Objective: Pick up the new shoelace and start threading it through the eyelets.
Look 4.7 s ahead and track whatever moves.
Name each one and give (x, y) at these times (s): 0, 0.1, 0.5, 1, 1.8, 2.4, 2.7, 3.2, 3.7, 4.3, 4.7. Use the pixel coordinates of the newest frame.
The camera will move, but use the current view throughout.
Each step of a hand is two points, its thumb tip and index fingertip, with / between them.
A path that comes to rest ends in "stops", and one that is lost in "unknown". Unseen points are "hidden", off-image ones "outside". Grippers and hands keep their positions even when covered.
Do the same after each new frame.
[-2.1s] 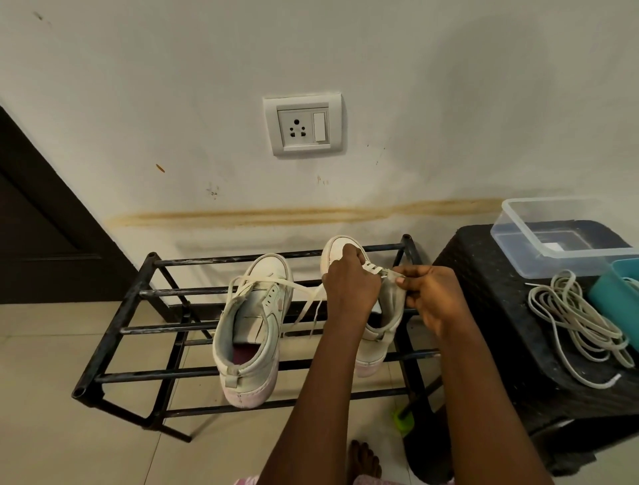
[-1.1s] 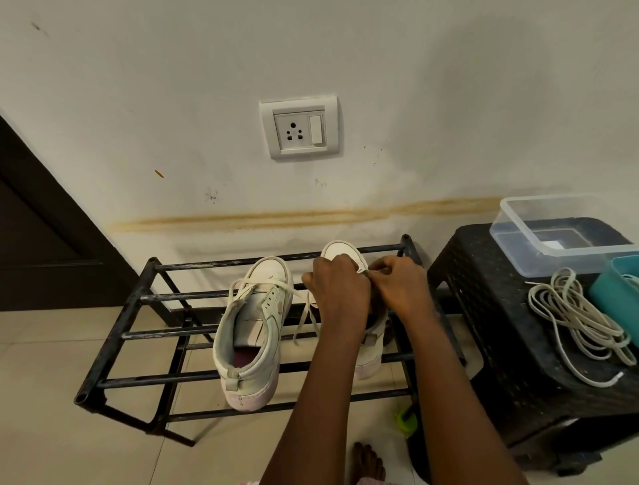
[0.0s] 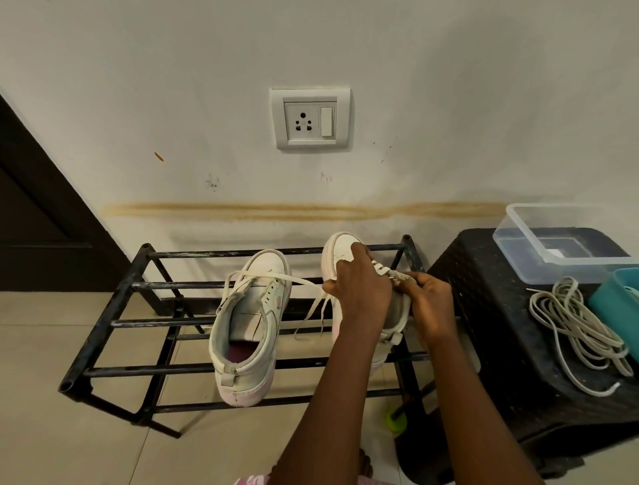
white sneaker with pink heel: (367, 304) (367, 304) (357, 306) (357, 307) (355, 306) (354, 306) (354, 306) (358, 306) (354, 305) (347, 300) (348, 301)
flat white shoelace: (387, 272) (387, 272) (378, 270) (408, 264) (388, 272) (394, 281) (359, 275) (392, 273) (366, 273) (371, 275) (360, 269)
left hand: (375, 273)/(368, 253) (374, 274)/(367, 252) (359, 271)/(357, 247) (361, 272)/(368, 260) (351, 276)/(361, 259) (335, 255)/(336, 257) (321, 285)/(335, 276) (341, 275)/(352, 264) (340, 270)/(336, 278) (314, 265)/(322, 271) (318, 264)/(325, 271)
right hand: (397, 280)/(392, 273) (395, 279)/(389, 273) (385, 267)/(376, 273) (473, 253)/(465, 245) (401, 269)/(394, 266) (406, 259)/(398, 251) (383, 273)/(374, 269) (440, 266)/(430, 261) (379, 269)/(370, 267) (386, 268)/(378, 274) (384, 266)/(374, 265)

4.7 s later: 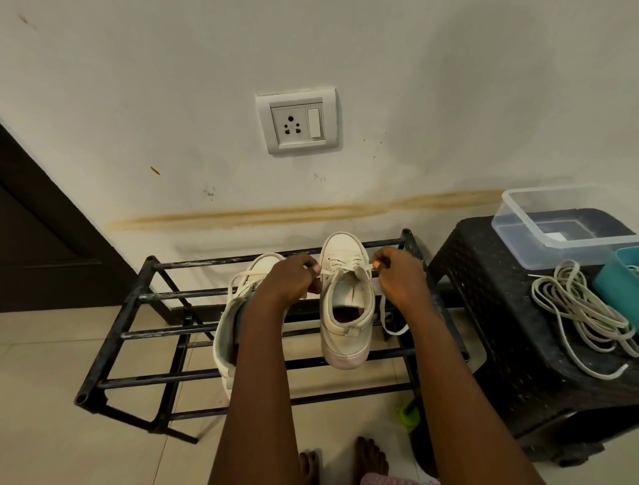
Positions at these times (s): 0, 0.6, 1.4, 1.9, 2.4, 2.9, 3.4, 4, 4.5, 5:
flat white shoelace: (357, 267) (332, 245) (373, 229) (378, 231) (372, 232) (350, 215) (356, 247) (339, 263) (363, 268) (360, 264)
left hand: (315, 265)/(322, 271) (318, 242)/(330, 238) (292, 247)/(301, 251) (359, 224)/(368, 215) (338, 222)/(345, 233) (273, 216)/(285, 217) (326, 221)/(328, 209) (335, 244)/(335, 248) (360, 270)/(362, 274) (358, 261)/(360, 264)
right hand: (381, 262)/(371, 261) (336, 228)/(333, 221) (443, 200)/(448, 196) (367, 216)/(373, 206) (362, 217)/(363, 211) (407, 204)/(413, 199) (383, 217)/(380, 208) (354, 270)/(361, 264) (380, 276)/(371, 270) (378, 273)/(368, 267)

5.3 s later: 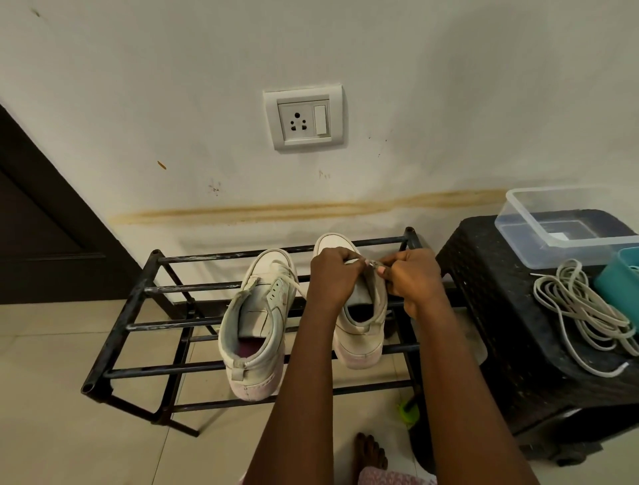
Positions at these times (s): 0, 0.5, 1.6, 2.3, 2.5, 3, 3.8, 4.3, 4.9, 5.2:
flat white shoelace: (361, 261) (361, 263) (365, 267) (375, 266) (396, 263) (375, 271) (360, 267) (398, 270) (405, 290) (389, 321)
left hand: (362, 257)/(360, 258) (360, 260)/(361, 263) (368, 264)/(364, 264) (309, 234)/(323, 239) (309, 251)/(325, 242) (296, 253)/(315, 238) (293, 241)/(298, 238) (331, 261)/(331, 265) (341, 263)/(344, 264) (355, 257)/(356, 249)
right hand: (381, 270)/(372, 263) (375, 271)/(367, 266) (378, 273)/(373, 269) (472, 234)/(465, 225) (551, 233)/(546, 222) (436, 231)/(429, 227) (396, 258)/(385, 255) (491, 262)/(484, 266) (462, 288)/(459, 294) (397, 310)/(398, 318)

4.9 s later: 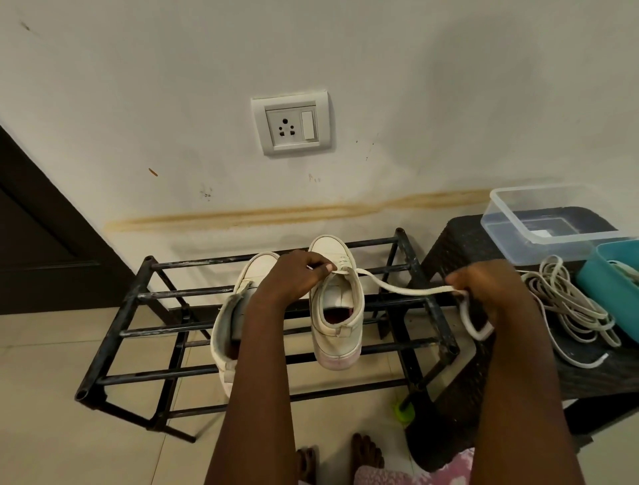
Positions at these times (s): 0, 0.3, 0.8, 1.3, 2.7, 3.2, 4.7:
flat white shoelace: (394, 289) (379, 319) (359, 281) (367, 281) (397, 239) (397, 249) (398, 249)
left hand: (330, 264)/(334, 265) (344, 257)/(346, 249) (348, 266)/(354, 267) (345, 267)/(355, 269) (370, 252)/(376, 262) (388, 231)/(395, 234) (411, 269)/(402, 251)
right hand: (449, 286)/(446, 292) (387, 308)/(388, 317) (359, 274)/(352, 266) (368, 258)/(361, 261) (402, 209)/(412, 200) (391, 213)/(394, 201) (397, 212)/(398, 202)

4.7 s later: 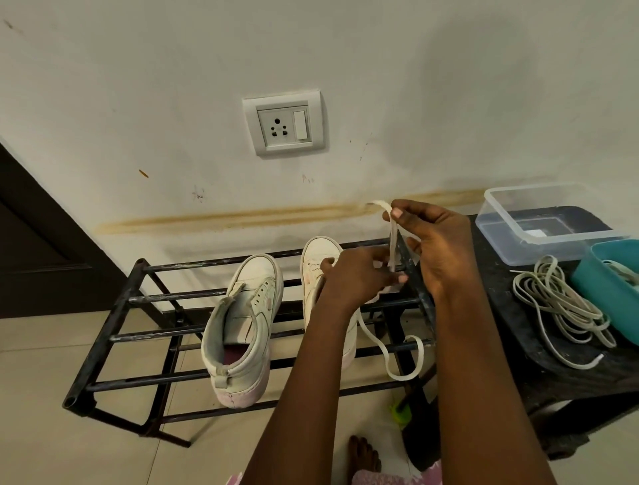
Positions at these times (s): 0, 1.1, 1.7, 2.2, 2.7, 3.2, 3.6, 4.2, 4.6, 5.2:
flat white shoelace: (392, 250) (350, 288) (320, 276) (315, 274) (319, 273) (301, 274) (312, 279) (332, 276) (309, 276) (314, 276)
left hand: (405, 270)/(397, 252) (329, 280)/(317, 283) (304, 275)/(307, 289) (307, 272)/(309, 281) (293, 271)/(297, 275) (202, 253)/(210, 244) (203, 221)/(195, 211) (283, 263)/(289, 260) (225, 254)/(233, 246) (247, 248)/(252, 227)
right hand: (390, 213)/(391, 203) (357, 229)/(355, 220) (324, 273)/(320, 267) (318, 270)/(317, 264) (333, 285)/(327, 255) (339, 284)/(355, 271) (337, 276)/(348, 269) (366, 240)/(384, 249) (352, 259)/(349, 252) (364, 266)/(361, 254)

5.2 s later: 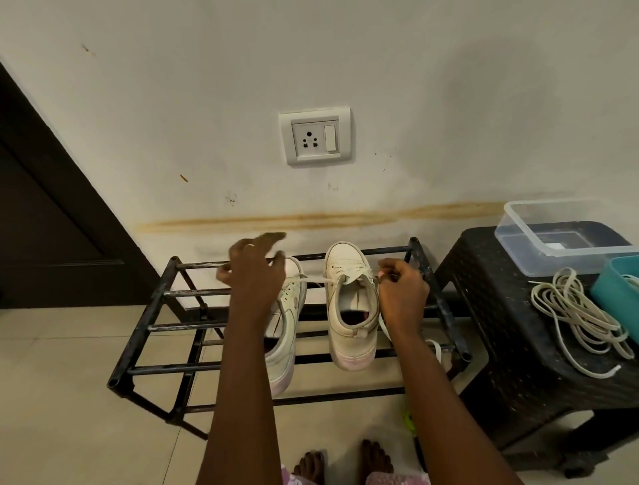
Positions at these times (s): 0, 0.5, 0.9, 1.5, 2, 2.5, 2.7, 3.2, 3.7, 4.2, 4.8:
white sneaker with pink heel: (350, 304) (350, 304) (350, 304) (350, 304) (351, 304) (352, 305) (351, 306) (350, 314) (354, 298) (357, 296) (351, 325)
flat white shoelace: (337, 278) (346, 278) (349, 275) (351, 275) (346, 273) (349, 275) (351, 273) (382, 183) (401, 33) (413, 1) (423, 97)
left hand: (279, 249)/(284, 230) (308, 269)/(317, 273) (325, 269)/(331, 264) (315, 272)/(325, 265) (342, 274)/(344, 286) (330, 276)/(339, 285) (326, 261)/(334, 266) (315, 102)/(327, 86) outside outside outside
right hand: (385, 270)/(382, 259) (363, 282)/(373, 287) (376, 277)/(373, 270) (399, 279)/(394, 274) (365, 264)/(365, 280) (368, 273)/(370, 273) (373, 258)/(374, 256) (395, 74)/(389, 82) outside outside outside

